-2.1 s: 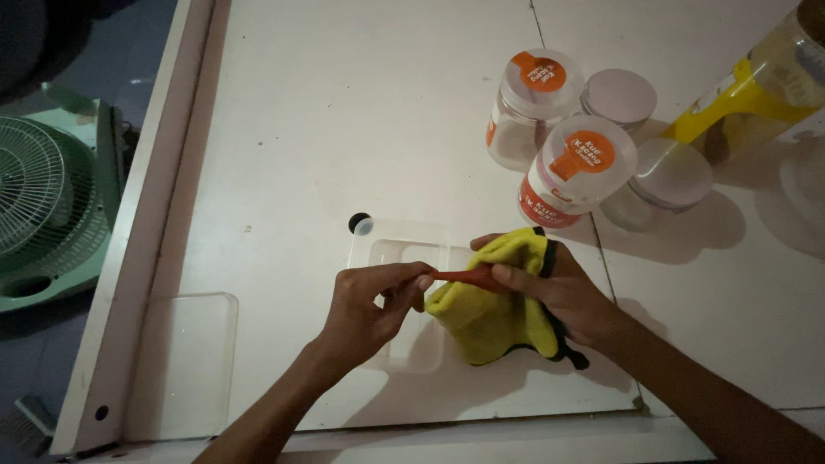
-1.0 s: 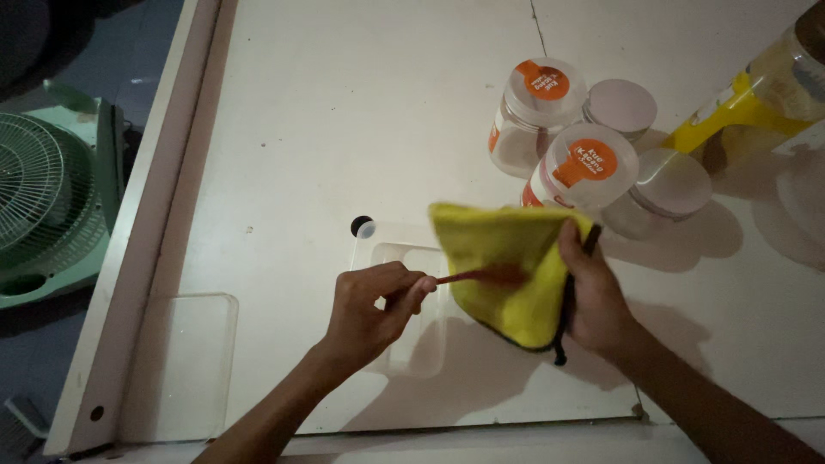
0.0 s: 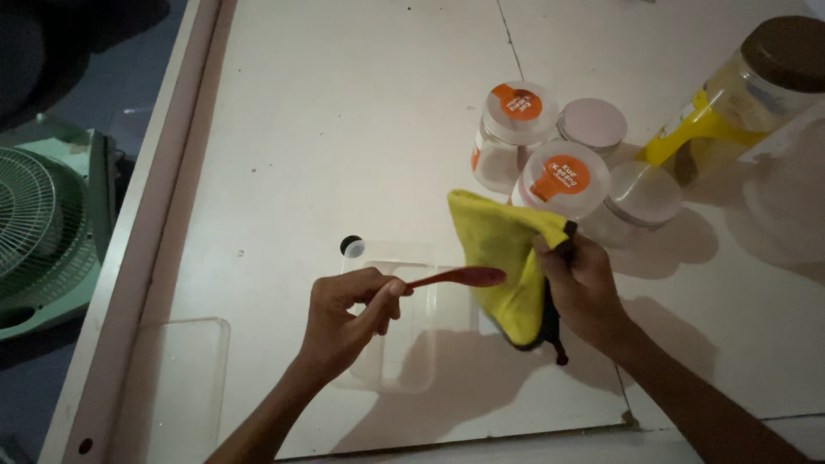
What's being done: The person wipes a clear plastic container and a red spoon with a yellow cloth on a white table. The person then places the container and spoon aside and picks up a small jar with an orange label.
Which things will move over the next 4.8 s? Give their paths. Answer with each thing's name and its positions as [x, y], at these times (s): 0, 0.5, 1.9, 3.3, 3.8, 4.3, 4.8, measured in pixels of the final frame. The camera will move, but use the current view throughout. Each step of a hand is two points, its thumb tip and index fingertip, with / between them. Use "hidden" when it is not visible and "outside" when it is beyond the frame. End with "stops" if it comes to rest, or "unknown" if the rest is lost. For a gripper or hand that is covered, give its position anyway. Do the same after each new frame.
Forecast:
red plastic spoon: [442, 277] [431, 270] [440, 289] [456, 285] [465, 287] [486, 308] [471, 287]
yellow cloth with black trim: [513, 266] [494, 286] [514, 260] [491, 297] [494, 269] [498, 277] [520, 261]
left hand: [401, 282]/[406, 296] [385, 272]/[395, 290] [395, 281]/[399, 283] [410, 276]/[423, 272] [425, 286]/[424, 297] [451, 315]/[451, 309] [429, 293]/[447, 301]
right hand: [539, 246]/[532, 239] [558, 242]/[516, 234] [571, 221]/[538, 218] [557, 238]/[526, 225] [538, 248]/[516, 245] [518, 264]/[507, 261] [553, 236]/[536, 241]

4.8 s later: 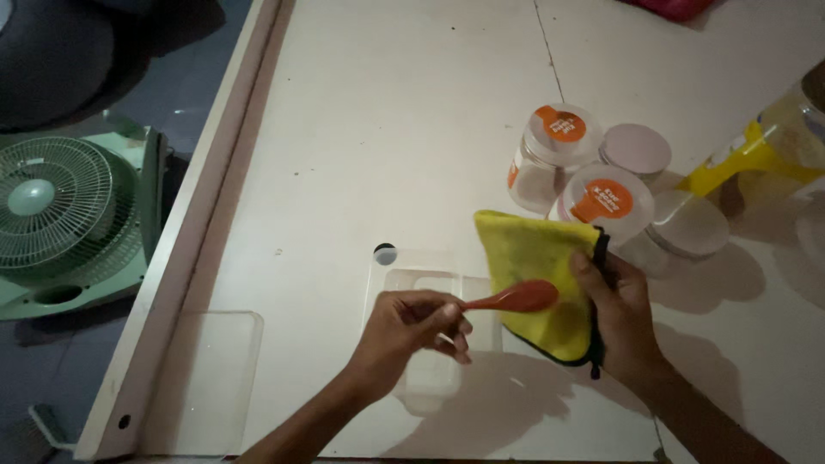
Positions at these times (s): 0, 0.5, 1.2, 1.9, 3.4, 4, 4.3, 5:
red plastic spoon: [492, 303] [496, 310] [481, 305] [476, 303] [471, 291] [468, 303] [459, 301] [458, 303]
yellow cloth with black trim: [541, 281] [512, 294] [516, 311] [510, 322] [504, 306] [504, 305] [501, 307] [501, 318]
left hand: [451, 305]/[467, 314] [458, 327]/[463, 315] [456, 330]/[461, 321] [450, 327]/[453, 326] [448, 312]/[450, 313] [442, 318]/[439, 325] [443, 311]/[432, 340] [441, 307]/[430, 342]
right hand: [576, 258]/[558, 262] [555, 261]/[537, 249] [552, 277]/[530, 259] [540, 279]/[502, 272] [541, 266]/[502, 269] [549, 257]/[512, 258] [548, 260]/[514, 261] [544, 272]/[502, 274]

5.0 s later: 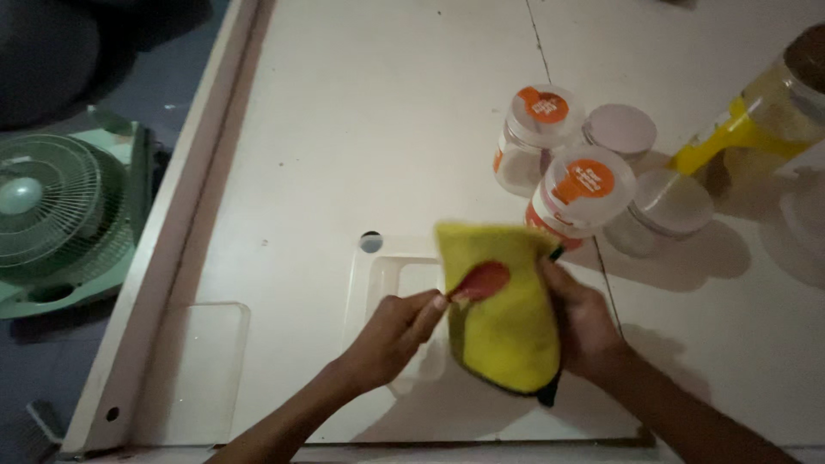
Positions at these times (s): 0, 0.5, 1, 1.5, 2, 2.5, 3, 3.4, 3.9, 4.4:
red plastic spoon: [459, 293] [462, 304] [459, 286] [487, 319] [469, 306] [465, 298] [477, 316] [469, 321] [467, 311] [462, 312]
left hand: [441, 297]/[432, 332] [447, 304]/[442, 345] [447, 291]/[437, 325] [470, 314]/[449, 344] [455, 310]/[442, 344] [453, 301]/[437, 334] [457, 309]/[440, 345] [445, 308]/[429, 355] [443, 303]/[428, 345] [440, 300]/[410, 345]
right hand: [546, 260]/[504, 262] [532, 253]/[499, 248] [544, 255]/[506, 246] [518, 269]/[502, 261] [531, 264]/[511, 255] [537, 265]/[520, 251] [516, 288]/[503, 268] [527, 283]/[512, 264] [533, 269]/[514, 254] [539, 277]/[506, 266]

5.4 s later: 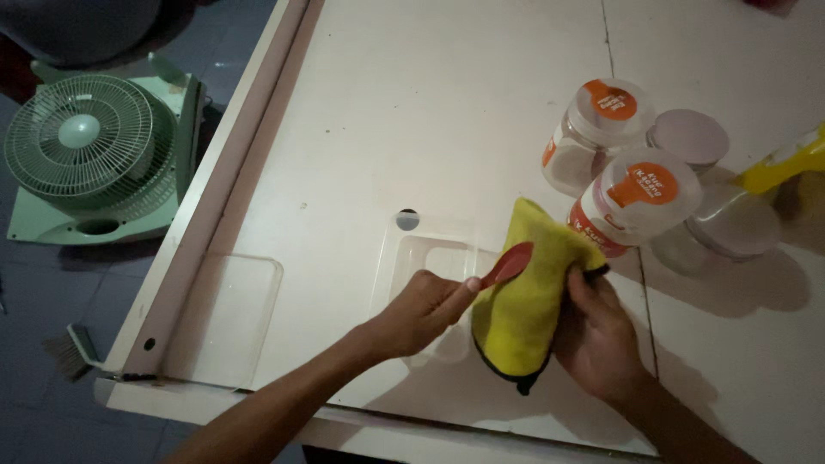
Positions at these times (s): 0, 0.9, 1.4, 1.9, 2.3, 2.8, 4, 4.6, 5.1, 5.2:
red plastic spoon: [491, 278] [491, 283] [492, 294] [485, 279] [497, 303] [487, 275] [492, 286] [491, 279] [497, 274] [496, 274]
yellow cloth with black trim: [530, 291] [537, 282] [520, 295] [533, 291] [524, 297] [534, 286] [515, 305] [518, 290] stops
left hand: [470, 277]/[440, 316] [479, 284]/[456, 313] [478, 294]/[471, 313] [471, 283]/[454, 308] [481, 302]/[448, 317] [469, 281]/[440, 295] [476, 295]/[466, 307] [470, 286]/[455, 290] [464, 280]/[455, 280] [463, 279]/[455, 280]
right hand: [582, 264]/[554, 239] [590, 257]/[545, 236] [572, 264]/[538, 253] [577, 265]/[538, 248] [574, 266]/[537, 249] [587, 263]/[556, 243] [549, 281]/[529, 257] [550, 276]/[539, 254] [549, 267]/[527, 258] [550, 266]/[527, 262]

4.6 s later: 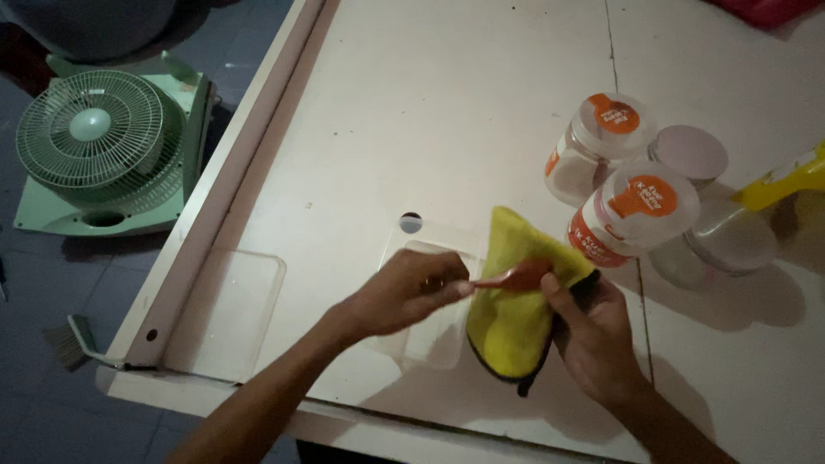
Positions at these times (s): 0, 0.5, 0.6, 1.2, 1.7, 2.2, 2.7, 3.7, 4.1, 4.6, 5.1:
red plastic spoon: [494, 282] [499, 277] [499, 277] [493, 278] [486, 277] [479, 272] [473, 267] [478, 275] [478, 259] [485, 280] [489, 274]
yellow cloth with black trim: [520, 294] [520, 289] [521, 289] [521, 308] [570, 239] [501, 282] [512, 274] [516, 281] [526, 266] [519, 273] [527, 274]
left hand: [473, 288]/[458, 292] [466, 282]/[458, 282] [465, 281]/[457, 282] [466, 280]/[446, 294] [468, 256]/[457, 288] [463, 252]/[465, 289] [448, 241]/[451, 280] [451, 244]/[452, 284] [444, 241]/[449, 274] [460, 268]/[458, 289] [463, 263]/[452, 284]
right hand: [552, 280]/[541, 259] [551, 272]/[529, 262] [552, 271]/[528, 266] [539, 277]/[522, 268] [557, 296]/[563, 258] [519, 331]/[506, 293] [534, 318]/[521, 286] [539, 335]/[516, 296] [542, 333]/[528, 288] [535, 337]/[512, 297] [535, 330]/[516, 298]

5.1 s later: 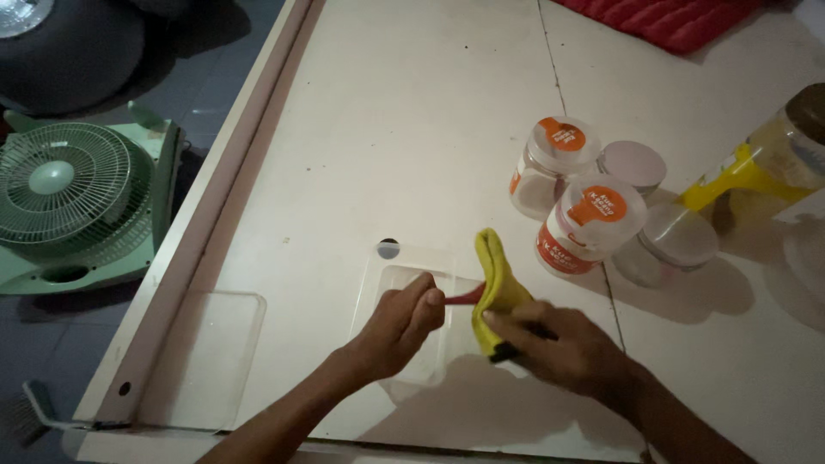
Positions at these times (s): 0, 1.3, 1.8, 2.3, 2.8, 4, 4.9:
red plastic spoon: [462, 299] [452, 300] [462, 318] [421, 258] [445, 276] [627, 299] [614, 322]
yellow cloth with black trim: [498, 295] [492, 285] [493, 292] [528, 271] [508, 349] [536, 349] [519, 349]
left hand: [436, 290]/[428, 312] [424, 289]/[426, 315] [449, 319]/[430, 323] [378, 260]/[389, 282] [411, 272]/[405, 290] [549, 368]/[541, 320] [547, 394]/[535, 330]
right hand: [511, 349]/[489, 319] [513, 349]/[495, 309] [512, 351]/[490, 315] [551, 323]/[537, 275] [490, 424]/[465, 387] [634, 303]/[638, 294] [632, 330]/[641, 328]

